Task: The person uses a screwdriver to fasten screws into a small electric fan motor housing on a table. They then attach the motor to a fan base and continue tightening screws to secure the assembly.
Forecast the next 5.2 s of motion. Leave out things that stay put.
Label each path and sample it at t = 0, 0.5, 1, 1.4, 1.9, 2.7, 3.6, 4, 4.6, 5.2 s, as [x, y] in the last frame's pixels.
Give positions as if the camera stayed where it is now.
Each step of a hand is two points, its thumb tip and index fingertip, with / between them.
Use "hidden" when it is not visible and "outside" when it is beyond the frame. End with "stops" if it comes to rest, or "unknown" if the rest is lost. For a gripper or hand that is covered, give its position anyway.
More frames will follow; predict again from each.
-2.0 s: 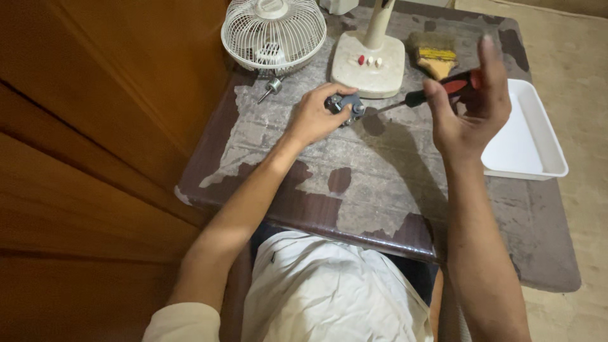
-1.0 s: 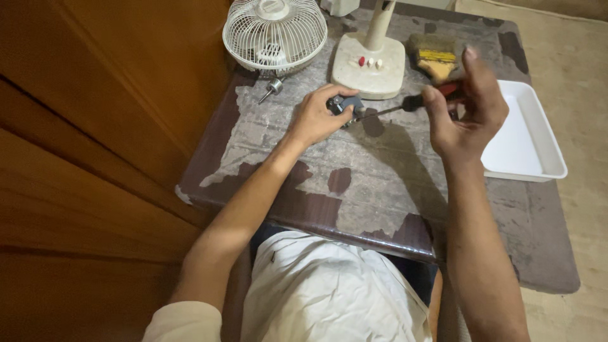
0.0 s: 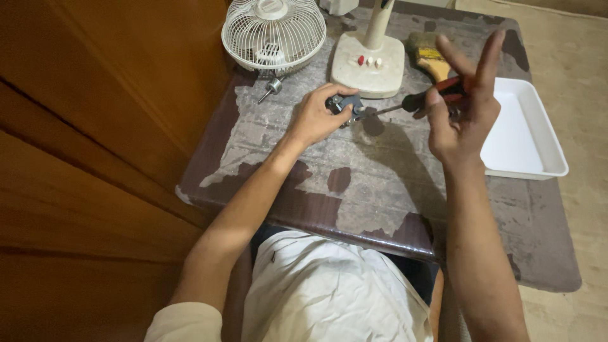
red and black screwdriver: [416, 101] [416, 87] [368, 25] outside [418, 83] [391, 112] [390, 121] [389, 122] stops
dark gray gearbox motor housing: [348, 106] [344, 102] [343, 104] [339, 104] [323, 91] [321, 80] [340, 91] [345, 106] [343, 103] [339, 103]
left hand: [351, 109]/[355, 92] [344, 103]/[347, 85] [338, 93]/[344, 75] [329, 90]/[340, 80] [309, 77]/[325, 70] [301, 70]/[318, 62] [342, 110]/[334, 71] [345, 125]/[352, 88] [343, 124]/[346, 80] [302, 75]/[291, 65]
right hand: [436, 90]/[491, 51] [431, 80]/[489, 33] outside outside [442, 69]/[462, 71] [395, 125]/[407, 110] [381, 127]/[387, 114] [380, 128]/[385, 115] [377, 129]/[383, 112] [327, 86]/[331, 73]

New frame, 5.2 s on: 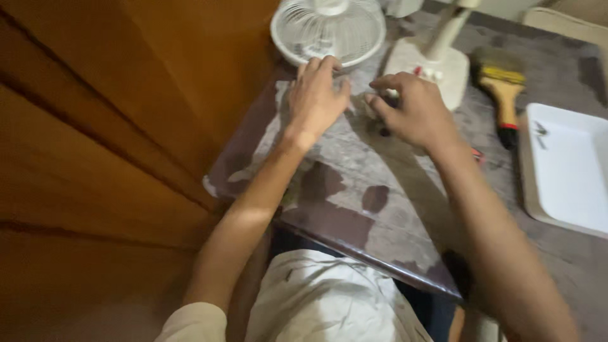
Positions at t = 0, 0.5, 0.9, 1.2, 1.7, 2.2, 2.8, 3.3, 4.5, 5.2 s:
metal rotor with shaft: [317, 88] [319, 87] [326, 73] [352, 41] [387, 22] outside outside outside outside outside
left hand: [346, 84]/[336, 71] [326, 99]/[310, 78] [330, 82]/[320, 64] [357, 45]/[350, 37] [383, 17]/[379, 10] outside outside outside outside outside
right hand: [372, 99]/[377, 85] [342, 108]/[335, 94] [347, 89]/[341, 72] [374, 58]/[369, 39] [412, 36]/[412, 22] outside outside outside outside outside

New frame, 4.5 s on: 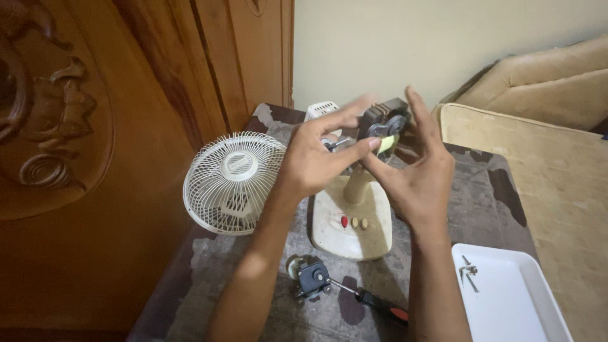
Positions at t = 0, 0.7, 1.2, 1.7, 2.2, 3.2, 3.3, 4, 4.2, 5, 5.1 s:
metal rotor with shaft: [332, 145] [331, 145] [332, 143] [328, 144] [324, 144] [328, 154] [328, 154] [328, 155] [328, 155] [336, 121] [341, 129]
fan motor stator with bracket: [384, 125] [386, 130] [384, 126] [386, 129] [388, 137] [392, 143] [390, 142] [390, 146] [390, 149] [415, 145] [420, 144]
cream fan base with buttons: [352, 219] [352, 219] [352, 219] [352, 219] [352, 219] [352, 219] [352, 219] [352, 219] [352, 219] [366, 224] [367, 225]
left hand: [373, 146]/[366, 100] [370, 143]/[375, 103] [369, 137]/[372, 100] [371, 152]/[374, 110] [363, 144]/[371, 122] [373, 165]/[380, 120] [380, 162]/[387, 119] [374, 170]/[383, 119] [373, 175]/[381, 122] [353, 104]/[365, 79] [358, 122]/[369, 86]
right hand: [362, 149]/[410, 90] [398, 138]/[412, 111] [362, 155]/[410, 90] [359, 148]/[408, 111] [365, 165]/[399, 98] [376, 181]/[397, 109] [377, 180]/[397, 109] [378, 184]/[395, 118] [374, 182]/[395, 125] [399, 174]/[424, 126] [405, 172]/[430, 124]

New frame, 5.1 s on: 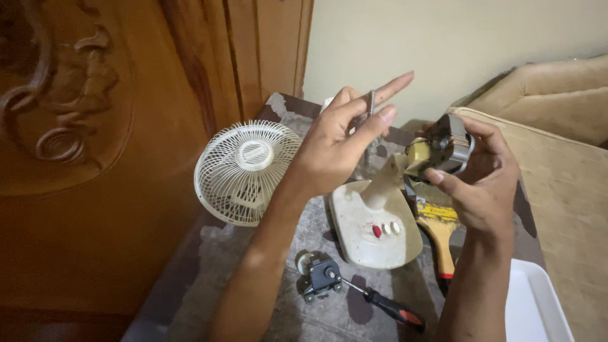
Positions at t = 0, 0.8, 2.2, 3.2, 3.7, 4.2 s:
metal rotor with shaft: [369, 123] [386, 131] [403, 138] [421, 145] stops
fan motor stator with bracket: [448, 145] [438, 145] stops
left hand: [389, 118]/[401, 82] [376, 128]/[391, 111] [391, 136]/[407, 120] [409, 150]/[424, 129] [416, 145]/[409, 130] [406, 150]/[415, 137]
right hand: [427, 173]/[458, 126] [418, 174]/[445, 123] [418, 178]/[444, 124] stops

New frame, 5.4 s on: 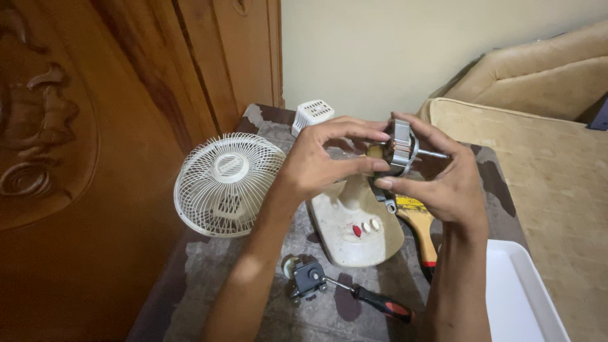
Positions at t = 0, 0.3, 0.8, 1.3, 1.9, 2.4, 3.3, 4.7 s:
dark gray gearbox motor housing: [307, 277] [307, 277] [307, 277] [307, 277] [316, 280] [318, 233] [343, 124] [344, 128]
left hand: [379, 169]/[385, 138] [383, 172]/[375, 119] [384, 175]/[383, 120] [347, 209]/[347, 205] [313, 295]/[314, 249] [328, 245]/[319, 219] [339, 84]/[348, 107] [336, 95]/[354, 104]
right hand: [382, 185]/[396, 118] [381, 181]/[394, 122] [385, 179]/[399, 122] [384, 175]/[399, 128] [385, 175]/[380, 153] [386, 179]/[402, 128] [385, 179]/[401, 121] [384, 178]/[400, 119]

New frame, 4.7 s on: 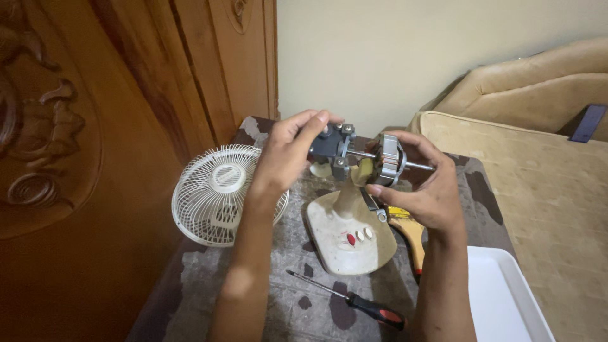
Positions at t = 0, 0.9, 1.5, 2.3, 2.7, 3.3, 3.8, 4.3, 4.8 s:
dark gray gearbox motor housing: [331, 146] [331, 145] [347, 152] [349, 151] [353, 152] [361, 152] [361, 145] [361, 143] [375, 134]
metal rotor with shaft: [386, 160] [387, 162] [388, 162] [390, 164] [390, 163] [398, 166] stops
left hand: [324, 114]/[341, 122] [330, 176]/[335, 119] [341, 175]/[345, 126] [347, 174]/[350, 126] [348, 176]/[355, 124] [359, 181]/[368, 125] [360, 159]/[351, 128] [367, 196]/[359, 155] [377, 188]/[369, 152]
right hand: [370, 191]/[383, 137] [371, 192]/[383, 138] [370, 192]/[383, 138] [370, 195]/[385, 137] [370, 197]/[383, 137] [375, 201]/[386, 136] [375, 195]/[389, 137] [369, 199]/[392, 125] [409, 188]/[405, 129]

